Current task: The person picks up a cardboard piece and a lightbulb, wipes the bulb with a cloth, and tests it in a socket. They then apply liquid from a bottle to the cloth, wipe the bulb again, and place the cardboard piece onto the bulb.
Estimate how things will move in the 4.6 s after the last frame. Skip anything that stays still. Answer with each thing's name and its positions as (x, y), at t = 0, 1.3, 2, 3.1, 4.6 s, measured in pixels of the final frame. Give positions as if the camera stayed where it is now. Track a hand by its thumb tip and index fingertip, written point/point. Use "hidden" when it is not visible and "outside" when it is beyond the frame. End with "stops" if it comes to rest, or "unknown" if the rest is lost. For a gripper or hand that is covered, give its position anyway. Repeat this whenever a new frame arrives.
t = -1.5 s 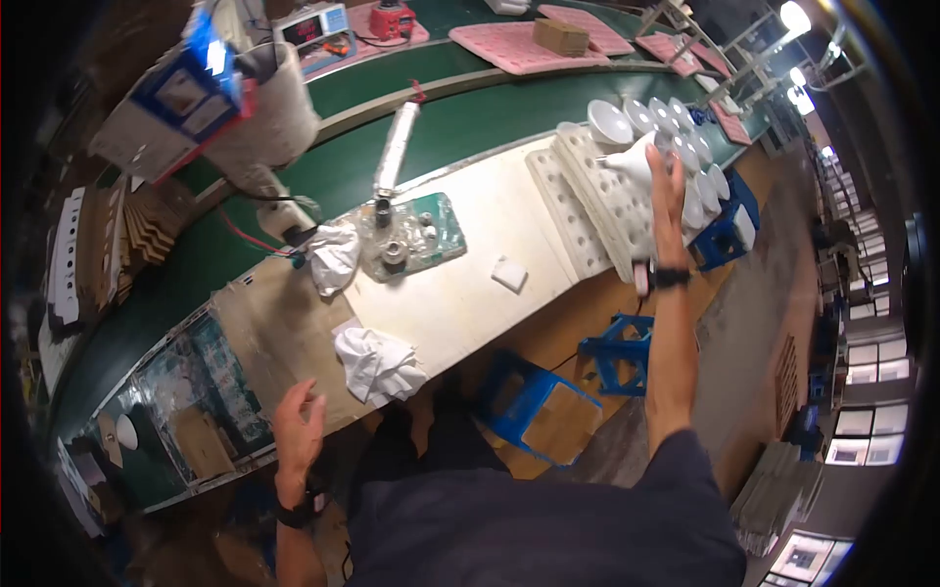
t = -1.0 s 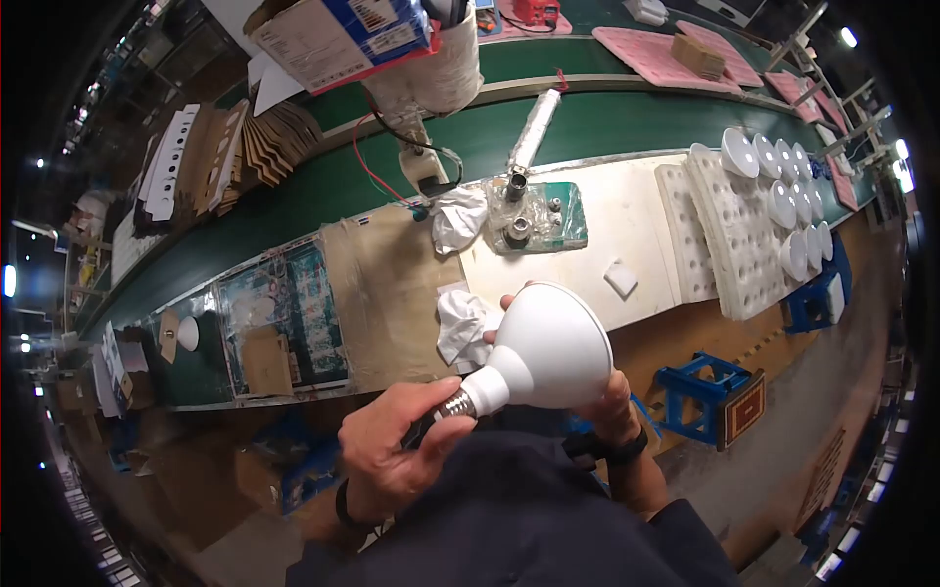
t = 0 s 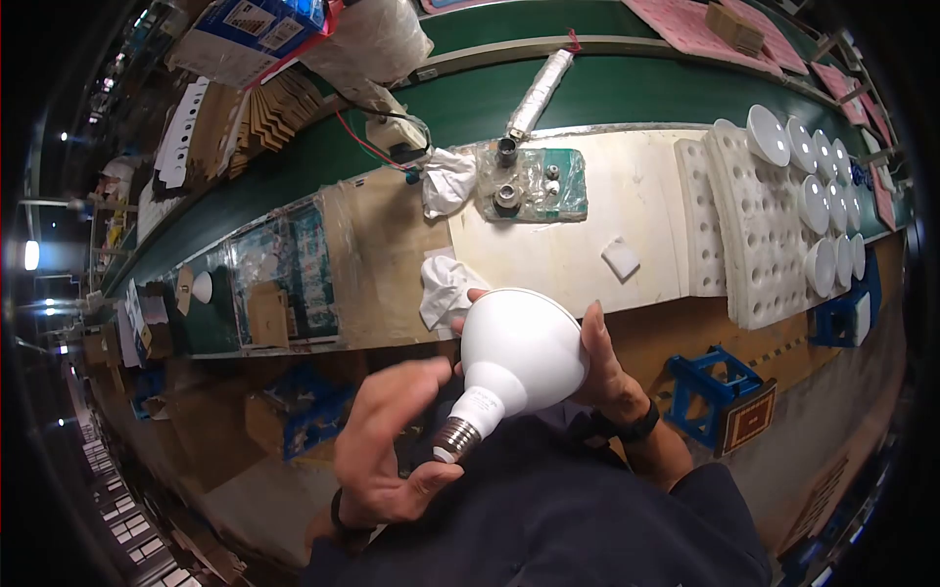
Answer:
white reflector light bulb: (515, 357) (534, 290) (523, 288) (518, 274) (526, 273)
small white sponge pad: (621, 260) (560, 296) (567, 258) (552, 304) (548, 282)
left hand: (480, 477)/(432, 375) (538, 369)/(461, 260) (536, 355)/(450, 260) (517, 328)/(438, 265) (527, 307)/(522, 276)
right hand: (603, 295)/(477, 296) (542, 328)/(542, 297) (566, 283)/(568, 266) (531, 332)/(538, 309) (536, 287)/(539, 280)

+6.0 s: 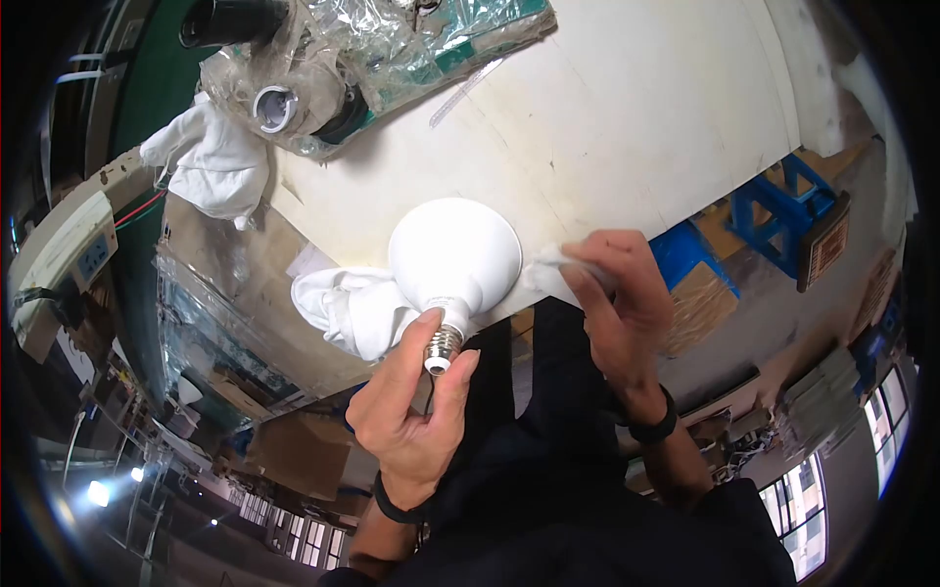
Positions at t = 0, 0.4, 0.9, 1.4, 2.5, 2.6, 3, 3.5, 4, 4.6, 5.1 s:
white reflector light bulb: (454, 264) (436, 269) (433, 267) (433, 262) (446, 268) (429, 268) (436, 272) (425, 279) (439, 272) (437, 269) (441, 288)
small white sponge pad: (558, 271) (499, 247) (495, 251) (493, 264) (502, 307) (473, 286) (501, 247) (502, 281) (475, 304) (460, 293) (568, 237)
left hand: (464, 350)/(427, 312) (459, 347)/(423, 312) (457, 352)/(418, 315) (456, 353)/(423, 316) (453, 355)/(416, 321) (444, 356)/(409, 322) (441, 353)/(411, 319) (450, 357)/(421, 324) (443, 362)/(411, 327) (433, 364)/(401, 328) (441, 384)/(405, 347)
right hand: (566, 271)/(567, 251) (470, 255)/(466, 220) (486, 275)/(467, 253) (495, 292)/(467, 262) (501, 296)/(508, 272) (461, 272)/(463, 265) (480, 229)/(484, 221) (484, 255)/(483, 244) (473, 307)/(473, 294) (463, 299)/(459, 278) (569, 228)/(574, 194)

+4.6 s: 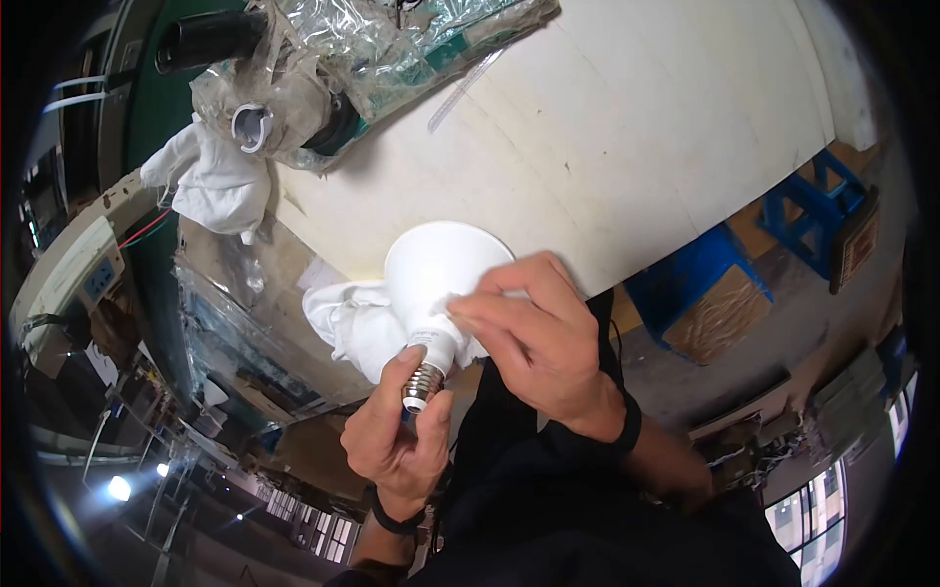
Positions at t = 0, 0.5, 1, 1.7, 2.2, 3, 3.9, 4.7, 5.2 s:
white reflector light bulb: (444, 285) (445, 307) outside outside (473, 319) (470, 301) (474, 309) (471, 277) (480, 259)
small white sponge pad: (467, 311) (585, 248) (608, 254) (608, 254) (588, 202) (480, 253) hidden (566, 235) (536, 252)
left hand: (439, 385)/(405, 348) (446, 407)/(405, 370) outside outside/(316, 581) (506, 432)/(367, 282) (500, 422)/(372, 248) (505, 425)/(386, 246) (480, 401)/(363, 250) (464, 382)/(358, 257)
right hand: (470, 318)/(461, 298) (586, 238)/(590, 200) outside/(433, 442) outside/(386, 474) (613, 236)/(604, 178) (496, 252)/(475, 254) (478, 256)/(469, 259) (568, 250)/(557, 214) (549, 275)/(544, 245)

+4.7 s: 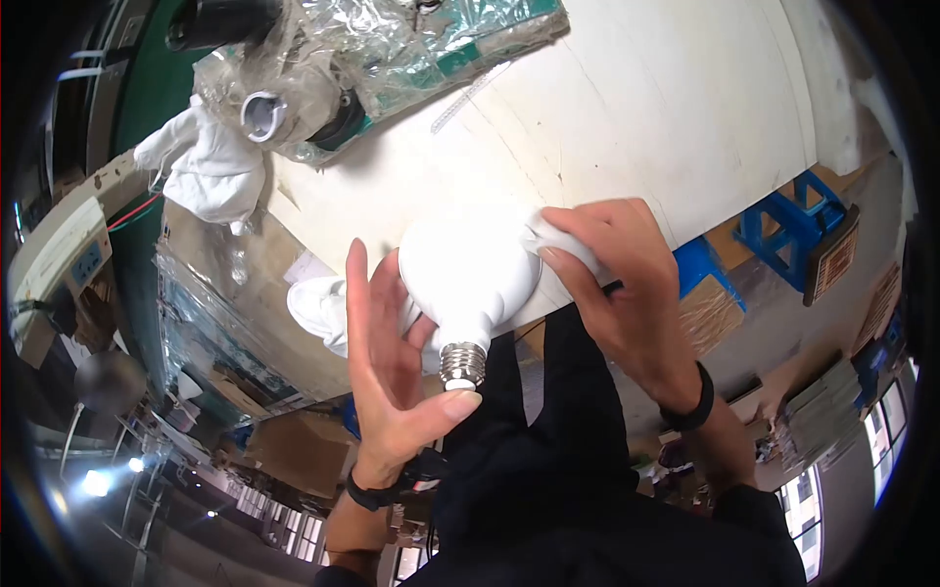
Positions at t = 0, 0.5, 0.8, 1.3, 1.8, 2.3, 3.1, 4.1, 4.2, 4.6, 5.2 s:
white reflector light bulb: (467, 277) (475, 260) (484, 265) (488, 260) (478, 252) (487, 239) (482, 269) (261, 514) (262, 520) outside outside
small white sponge pad: (558, 241) (524, 258) (548, 253) (539, 265) (540, 256) (523, 210) hidden (421, 209) stops
crumpled white cloth: (323, 311) (323, 311) (323, 311) (323, 311) (323, 311) (323, 311) (323, 311) (335, 300) (340, 306) (318, 577) (360, 400)
left hand: (478, 395)/(358, 246) (465, 376)/(353, 252) (448, 378)/(386, 278) (497, 385)/(363, 270) (552, 392)/(356, 228) (522, 373)/(371, 212) (529, 370)/(377, 214) outside/(207, 475) outside/(216, 474) outside/(232, 546) outside/(208, 555)
right hand: (558, 255)/(551, 221) (540, 278)/(538, 249) (553, 255)/(562, 231) (561, 278)/(565, 256) (516, 260)/(500, 249) (563, 227)/(549, 211) (496, 256)/(475, 248) (389, 320)/(332, 294) (382, 328)/(335, 292) outside/(282, 573) (360, 439)/(326, 437)

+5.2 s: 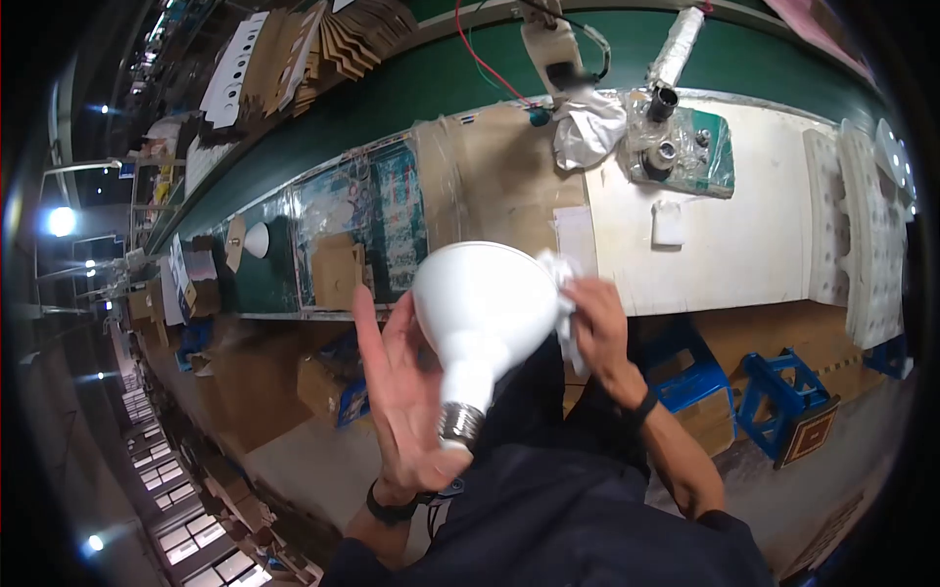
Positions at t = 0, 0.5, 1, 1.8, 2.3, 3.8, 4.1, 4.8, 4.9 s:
white reflector light bulb: (482, 316) (570, 393) (608, 398) (752, 286) (767, 325) (702, 349) (644, 352) (613, 348) (622, 345)
small white sponge pad: (667, 223) (667, 223) (667, 223) (667, 223) (667, 223) (667, 223) (675, 245) (716, 224) (718, 221)
crumpled white cloth: (562, 301) (566, 251) stops
left hand: (467, 459)/(361, 288) (559, 515)/(531, 323) (579, 523)/(533, 322) (601, 329)/(569, 259) (776, 471)/(701, 285) (710, 468)/(659, 299) (664, 462)/(597, 305) (645, 463)/(545, 290) (650, 461)/(560, 281)
right hand: (573, 311)/(566, 289) (639, 314)/(534, 335) (682, 346)/(602, 332) (803, 280)/(748, 231) (816, 327)/(769, 236) (681, 293)/(697, 257) (662, 276)/(675, 265) (708, 229)/(723, 206) (713, 224)/(726, 201)

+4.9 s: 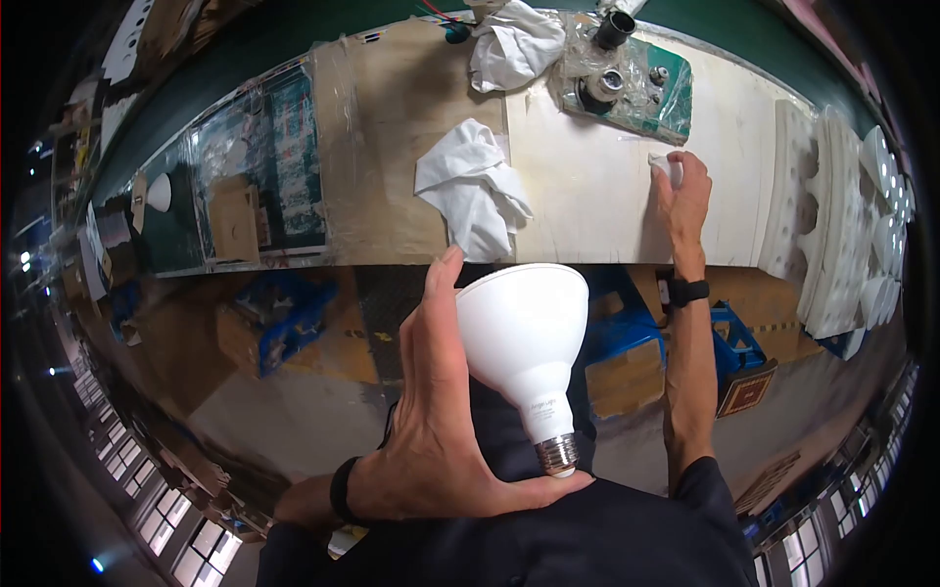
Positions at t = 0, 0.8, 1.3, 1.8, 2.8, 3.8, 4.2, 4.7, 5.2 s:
white reflector light bulb: (526, 340) (579, 407) (594, 421) (621, 367) (610, 325) (450, 308) (396, 301) (688, 266) (726, 82)
small white sponge pad: (665, 169) hidden hidden (668, 315) (623, 345) (693, 201) stops
crumpled white cloth: (472, 188) (472, 188) (472, 188) (472, 188) (472, 188) (391, 329) (456, 169) (480, 205) (480, 205)
left hand: (564, 471)/(427, 254) (586, 465)/(583, 252) (598, 465)/(606, 262) (596, 482)/(626, 244) (582, 482)/(535, 189) (418, 427)/(338, 212) (301, 411)/(314, 198) (654, 299)/(651, 206) (456, 207)/(438, 178)
right hand: (659, 171)/(678, 149) (573, 372)/(584, 359) (576, 386)/(580, 367) (666, 328)/(682, 292) (639, 366)/(653, 360) (410, 355)/(386, 324) (479, 232)/(475, 194) (745, 237)/(690, 185) (711, 83)/(736, 45)

